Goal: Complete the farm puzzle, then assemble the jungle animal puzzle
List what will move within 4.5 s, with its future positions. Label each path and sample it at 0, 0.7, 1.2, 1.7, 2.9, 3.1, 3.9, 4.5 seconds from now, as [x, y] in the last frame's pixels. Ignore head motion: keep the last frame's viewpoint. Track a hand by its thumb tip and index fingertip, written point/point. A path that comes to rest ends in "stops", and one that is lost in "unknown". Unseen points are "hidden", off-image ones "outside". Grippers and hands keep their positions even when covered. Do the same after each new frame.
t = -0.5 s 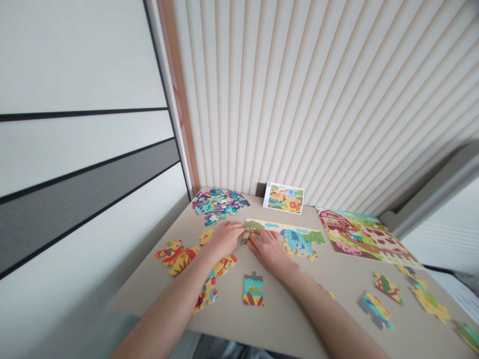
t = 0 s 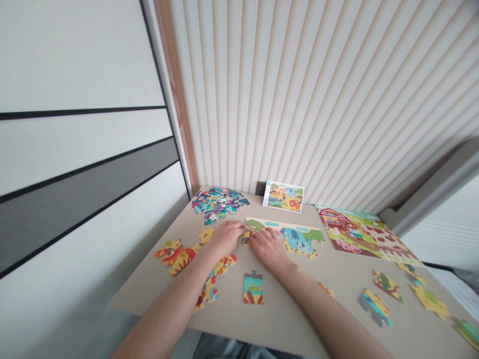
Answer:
left hand: [237, 234]/[251, 230] [239, 234]/[250, 231] [238, 234]/[251, 229] [238, 233]/[249, 230] [245, 233]/[253, 229] [246, 232]/[253, 227] [245, 234]/[251, 233] [234, 298]/[252, 288]
right hand: [255, 242]/[249, 240] [251, 245]/[246, 236] [250, 243]/[245, 238] [250, 245]/[245, 240] [304, 249]/[299, 233] [303, 249]/[299, 235] [311, 244]/[303, 237] [307, 249]/[298, 244]

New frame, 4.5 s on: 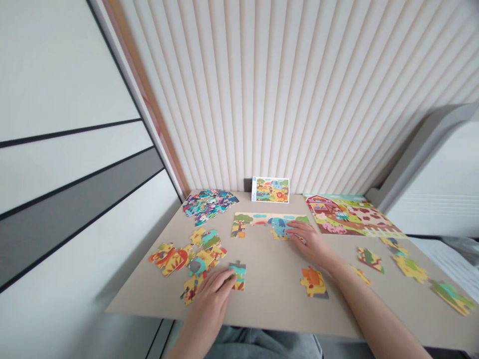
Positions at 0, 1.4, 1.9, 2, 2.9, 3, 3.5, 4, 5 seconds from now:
gray, teal and yellow hippo puzzle piece: [199, 264] [200, 267] [240, 258] [247, 256] [255, 263] [254, 268] [253, 268] [258, 258] [258, 256]
left hand: [224, 290]/[241, 278] [200, 272]/[197, 256] [242, 265]/[232, 244] [251, 264]/[239, 242] [232, 277]/[237, 271] stops
right hand: [292, 236]/[284, 233] [292, 237]/[285, 235] [270, 249]/[262, 240] [262, 254]/[253, 241] [262, 259]/[256, 251] [262, 263]/[255, 254] [260, 262]/[254, 255] [266, 253]/[262, 247] [266, 264]/[259, 249]

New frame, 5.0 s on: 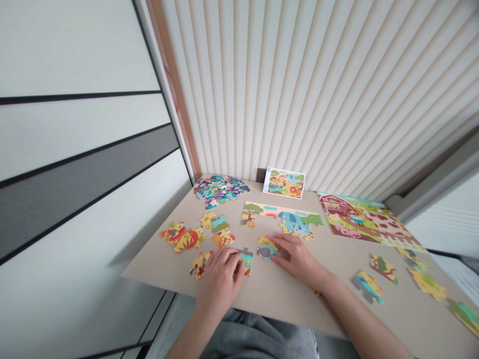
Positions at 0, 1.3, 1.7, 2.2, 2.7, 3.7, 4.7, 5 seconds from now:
right hand: [275, 256]/[268, 240] [275, 246]/[268, 236] [275, 249]/[267, 239] [276, 251]/[268, 240] [280, 243]/[271, 235] [412, 279]/[400, 271] [390, 276]/[385, 267] [387, 275]/[386, 268]

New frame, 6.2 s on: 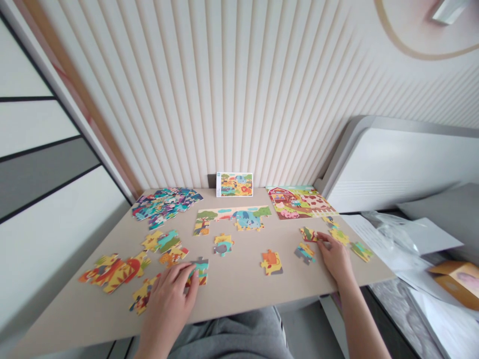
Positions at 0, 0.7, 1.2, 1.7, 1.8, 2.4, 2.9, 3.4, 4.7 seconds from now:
green, yellow and brown foliage puzzle piece: [309, 234] [307, 232] [273, 221] [268, 220] stops
yellow and dark blue puzzle piece: [330, 222] [330, 222] [330, 222] [330, 222] [330, 222] [330, 222] [330, 222] [330, 222] [321, 220]
right hand: [320, 241]/[317, 234] [303, 235]/[305, 223] [275, 227]/[267, 211] [269, 225]/[264, 216] [270, 226]/[263, 217] [267, 227]/[261, 223] [269, 226]/[260, 225] [271, 224]/[266, 218] [319, 221]/[326, 222]

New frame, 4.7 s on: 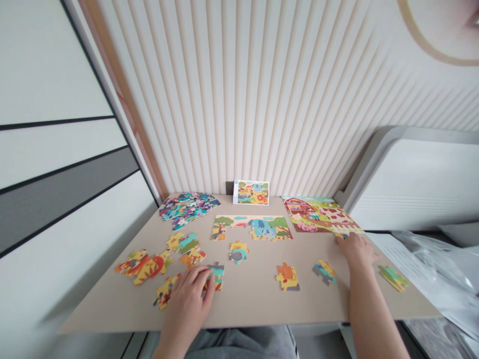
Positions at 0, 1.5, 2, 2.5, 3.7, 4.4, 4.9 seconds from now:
yellow and dark blue puzzle piece: [342, 236] [301, 251] stops
green and yellow edge puzzle piece: [394, 277] [394, 277] [394, 277] [394, 277] [387, 275] [363, 268] [359, 269]
right hand: [340, 237]/[349, 239] [327, 250]/[324, 250] [325, 250]/[322, 250] [329, 253]/[327, 252] [379, 272]/[389, 271] [356, 268]/[363, 262] [351, 270]/[363, 261]

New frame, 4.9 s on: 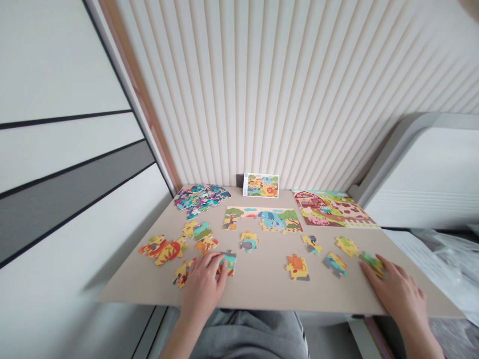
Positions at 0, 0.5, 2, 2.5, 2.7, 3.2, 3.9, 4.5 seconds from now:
teal and green crocodile puzzle piece: [202, 231] [202, 231] [205, 232] [215, 229] [215, 229] [179, 222] [227, 242] [198, 232]
left hand: [224, 264]/[225, 259] [226, 270]/[228, 262] [205, 240]/[204, 227] [212, 240]/[212, 222] [211, 240]/[211, 220] [178, 233]/[173, 217] [224, 252]/[226, 234] [198, 241]/[197, 225]
right hand: [364, 265]/[377, 257] [365, 267]/[378, 249] [256, 263]/[255, 251] stops

